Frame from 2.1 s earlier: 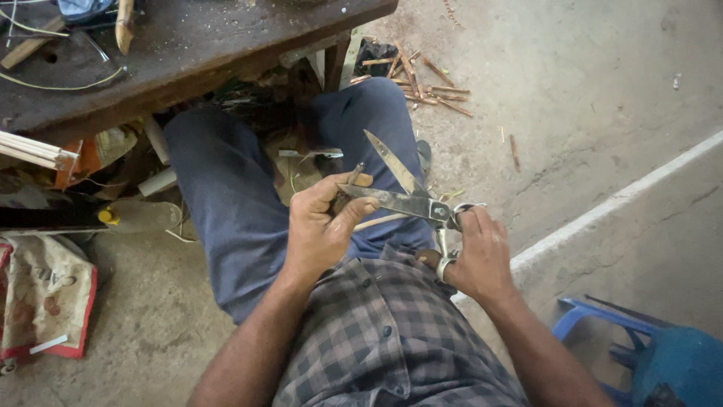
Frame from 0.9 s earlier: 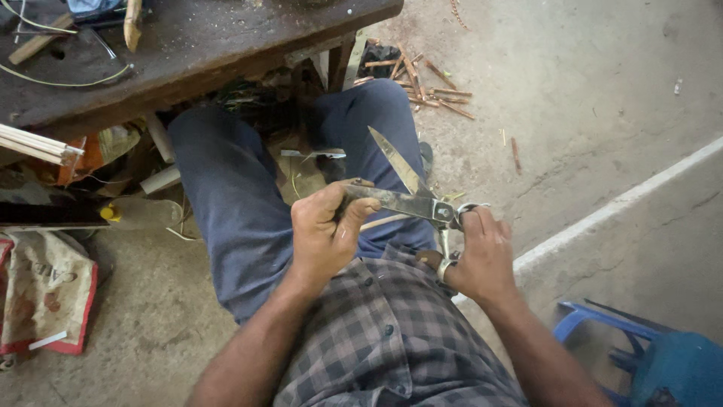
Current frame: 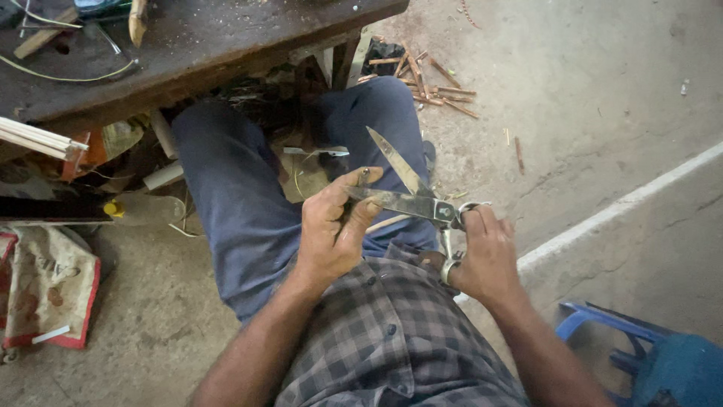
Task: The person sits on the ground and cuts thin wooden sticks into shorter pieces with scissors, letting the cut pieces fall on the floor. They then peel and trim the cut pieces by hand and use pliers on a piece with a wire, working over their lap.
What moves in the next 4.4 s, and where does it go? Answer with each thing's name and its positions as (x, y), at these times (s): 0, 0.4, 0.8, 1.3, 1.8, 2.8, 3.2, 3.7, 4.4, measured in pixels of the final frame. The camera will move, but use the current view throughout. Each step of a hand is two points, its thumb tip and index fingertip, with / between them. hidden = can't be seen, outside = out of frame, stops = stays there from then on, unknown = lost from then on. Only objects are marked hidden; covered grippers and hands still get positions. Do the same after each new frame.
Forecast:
large metal scissors: (425, 207) (426, 208) (424, 204) (422, 204) (413, 199) (415, 197) (417, 201) (418, 199) (381, 98)
beige cable with dark stripped end: (378, 225) (381, 221) (379, 226) (379, 217) (376, 215) (376, 222) (373, 226) (376, 221) (354, 226)
left hand: (377, 198)/(374, 173) (380, 199)/(373, 192) (374, 193)/(372, 165) (371, 190)/(365, 174) (371, 186)/(358, 171) (376, 184)/(369, 171) (370, 189)/(362, 153) (370, 181)/(364, 166) (314, 187)/(321, 179)
right hand: (422, 259)/(461, 216) (418, 258)/(462, 217) (417, 257)/(456, 217) (412, 257)/(456, 219) (399, 256)/(438, 219) (405, 250)/(448, 211) (417, 255)/(448, 214) (411, 249)/(451, 217) (386, 155)/(408, 150)

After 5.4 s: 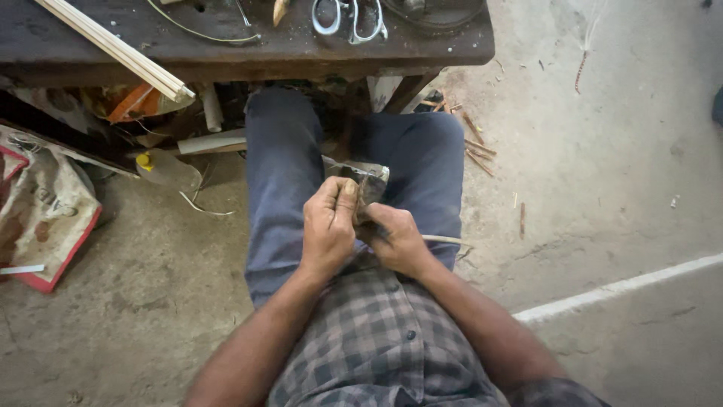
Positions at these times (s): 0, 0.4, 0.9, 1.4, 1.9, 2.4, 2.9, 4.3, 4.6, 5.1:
beige cable with dark stripped end: (364, 224) (375, 239) (384, 244) (381, 248) (402, 247) (399, 238) (394, 248) (403, 254) (405, 253) (401, 258)
left hand: (351, 184)/(357, 197) (364, 194)/(373, 212) (377, 203)/(385, 203) (370, 199)/(382, 215) (383, 205)/(396, 219) (389, 219)/(398, 230) (384, 230)/(389, 243) (397, 234)/(401, 246) (398, 235)/(405, 246) (393, 244)/(393, 257)
right hand: (360, 232)/(358, 219) (380, 251)/(379, 244) (387, 259)/(391, 254) (387, 265)/(390, 257) (413, 265)/(414, 253) (401, 250)/(404, 218) (394, 263)/(396, 224) (405, 266)/(406, 227) (407, 267)/(407, 228) (403, 276)/(401, 242)

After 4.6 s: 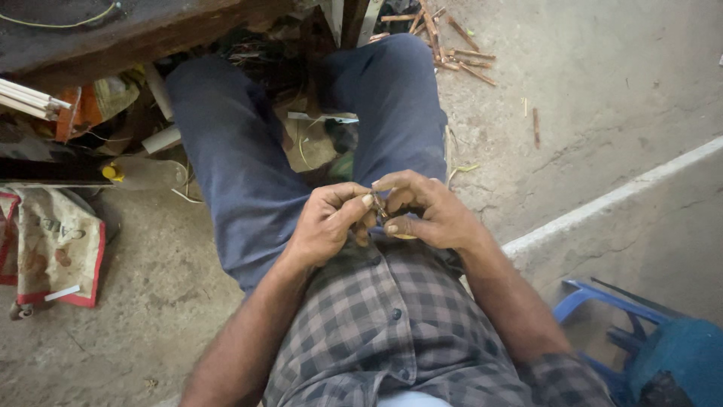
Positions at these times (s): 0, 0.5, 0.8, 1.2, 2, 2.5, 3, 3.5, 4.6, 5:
left hand: (368, 196)/(381, 206) (368, 206)/(370, 220) (373, 207)/(377, 222) (366, 199)/(374, 209) (382, 208)/(385, 220) (380, 203)/(389, 215) (380, 208)/(386, 218) (371, 193)/(380, 203) (375, 203)/(384, 215) (375, 199)/(384, 212)
right hand: (388, 228)/(378, 186) (385, 237)/(375, 203) (382, 236)/(383, 211) (383, 228)/(390, 215) (393, 232)/(385, 207) (397, 229)/(386, 206) (390, 225)/(391, 208) (395, 220)/(392, 190) (389, 229)/(387, 201) (394, 227)/(405, 207)

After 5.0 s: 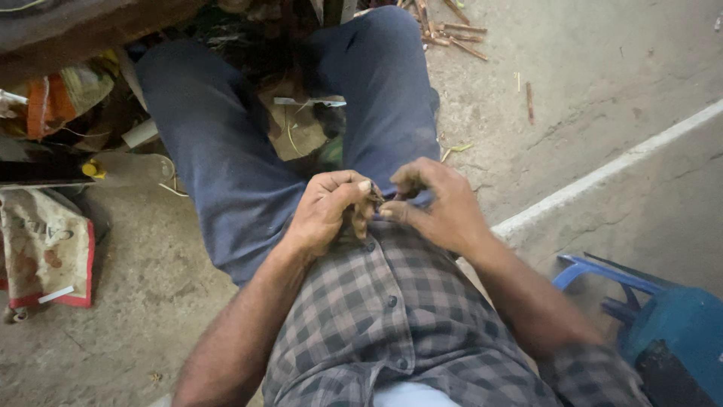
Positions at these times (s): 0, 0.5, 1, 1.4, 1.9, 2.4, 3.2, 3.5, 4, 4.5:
beige cable with dark stripped end: (377, 198) (384, 199) (383, 203) (375, 203) (374, 207) (375, 200) (370, 196) (368, 198) (376, 191) (368, 187)
left hand: (365, 183)/(375, 195) (365, 194)/(371, 191) (361, 195)/(365, 196) (358, 197)/(360, 201) (359, 204)/(363, 204) (361, 199)/(363, 200) (357, 196)/(363, 201) (356, 199)/(360, 201) (375, 203)/(371, 184) (365, 192)/(365, 185)
right hand: (387, 210)/(397, 189) (386, 210)/(389, 197) (384, 209)/(389, 200) (380, 210)/(386, 200) (379, 214)/(383, 208) (383, 203)/(375, 210) (378, 208)/(377, 195) (380, 208)/(377, 198) (384, 200)/(383, 186) (375, 203)/(377, 189)

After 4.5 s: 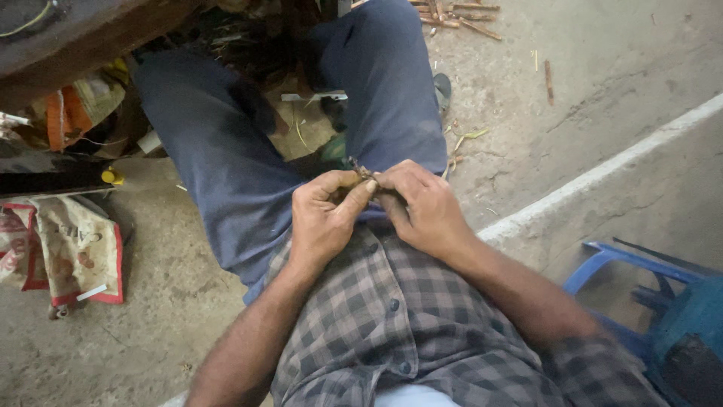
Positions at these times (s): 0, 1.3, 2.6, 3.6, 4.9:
left hand: (369, 183)/(370, 176) (360, 183)/(349, 146) (357, 183)/(352, 152) (351, 176)/(355, 182) (362, 164)/(367, 156)
right hand: (380, 194)/(381, 179) (381, 197)/(381, 182) (385, 196)/(378, 180) (370, 191)/(369, 178) (376, 178)/(381, 163)

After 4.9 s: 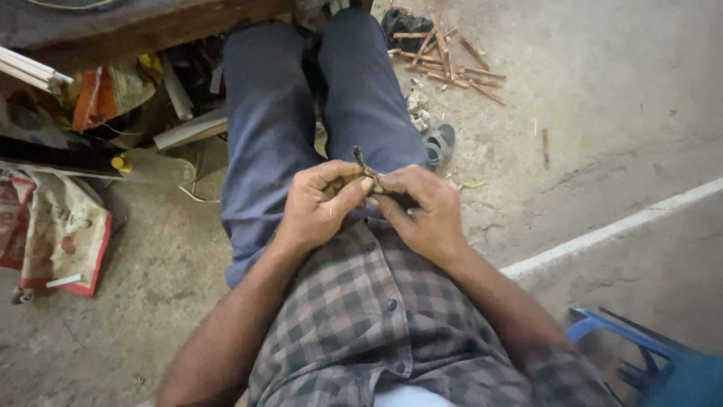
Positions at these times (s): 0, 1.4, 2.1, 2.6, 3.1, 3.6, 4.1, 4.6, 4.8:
beige cable with dark stripped end: (377, 184) (374, 188) (375, 190) (417, 207) (403, 202) (396, 201) (383, 201) (373, 211) (375, 213)
left hand: (364, 183)/(370, 177) (356, 177)/(351, 174) (344, 170)/(338, 169) (112, 165)/(116, 159) (135, 238)/(139, 227) (121, 257)/(114, 244) (223, 224)/(222, 210) (362, 212)/(375, 195) (360, 210)/(374, 202)
right hand: (376, 197)/(383, 183) (382, 202)/(384, 190) (380, 205)/(398, 201) (418, 224)/(432, 214) (411, 212)/(415, 202) (405, 210)/(404, 198) (392, 215)/(396, 197) (383, 229)/(393, 202) (385, 227)/(398, 201)

